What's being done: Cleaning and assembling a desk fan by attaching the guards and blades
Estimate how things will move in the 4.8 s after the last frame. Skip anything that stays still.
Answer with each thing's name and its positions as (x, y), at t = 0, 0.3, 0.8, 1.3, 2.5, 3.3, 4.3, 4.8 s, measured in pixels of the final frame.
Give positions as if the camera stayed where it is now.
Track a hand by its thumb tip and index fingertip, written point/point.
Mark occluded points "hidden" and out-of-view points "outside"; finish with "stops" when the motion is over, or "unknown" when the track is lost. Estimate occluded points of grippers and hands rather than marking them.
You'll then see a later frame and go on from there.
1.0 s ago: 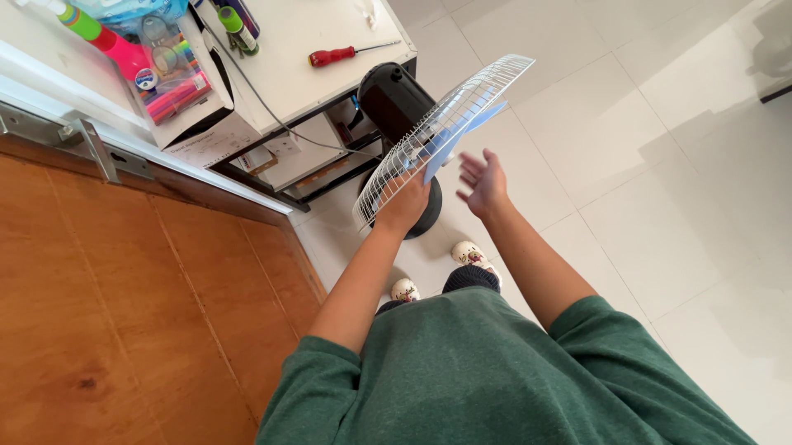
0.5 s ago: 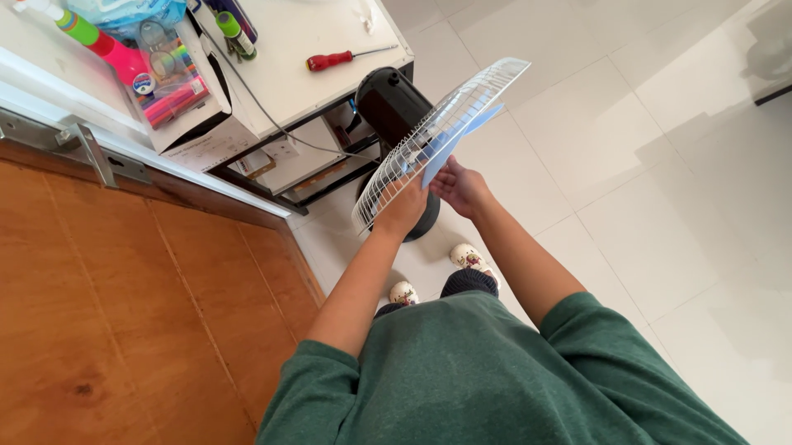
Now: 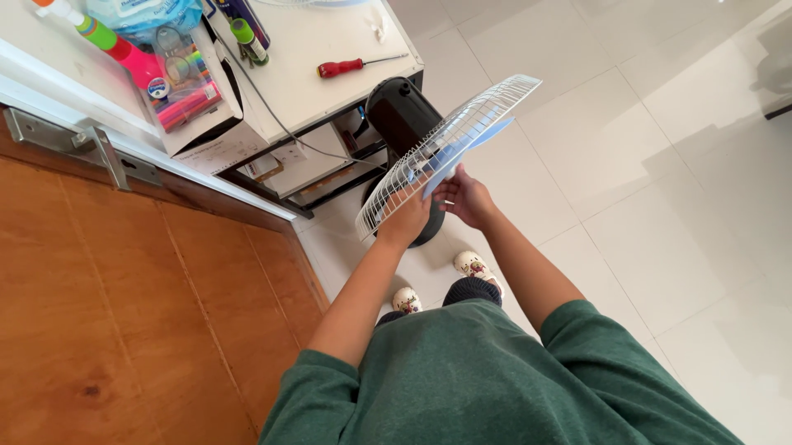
left hand: (430, 191)/(430, 173) (428, 196)/(429, 172) (431, 198)/(433, 175) (430, 194)/(431, 172) (432, 196)/(429, 175) (403, 250)/(398, 241) (451, 170)/(443, 158) (448, 184)/(436, 172)
right hand: (460, 163)/(437, 180) (447, 171)/(447, 179) (457, 166)/(453, 174) (452, 166)/(450, 177) (445, 177)/(455, 175) (474, 175)/(478, 166) (449, 171)/(456, 172) (449, 174)/(453, 170)

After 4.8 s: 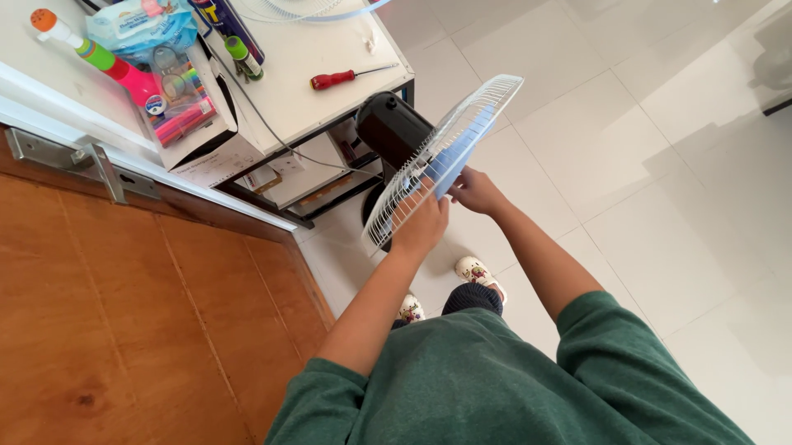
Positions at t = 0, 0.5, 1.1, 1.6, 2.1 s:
blue fan blade: (454, 155) (457, 150) (441, 164) (434, 170) (438, 164)
black desk fan with white rear guard: (420, 155) (423, 148) (405, 167) (404, 168) (409, 161)
left hand: (443, 198)/(431, 187) (441, 193)/(431, 188) (413, 268)/(413, 267) (439, 263)/(441, 250) (396, 208)/(392, 172)
right hand: (445, 187)/(449, 184) (448, 182)/(456, 182) (454, 189)/(462, 154) (422, 191)/(440, 159) (427, 183)/(444, 169)

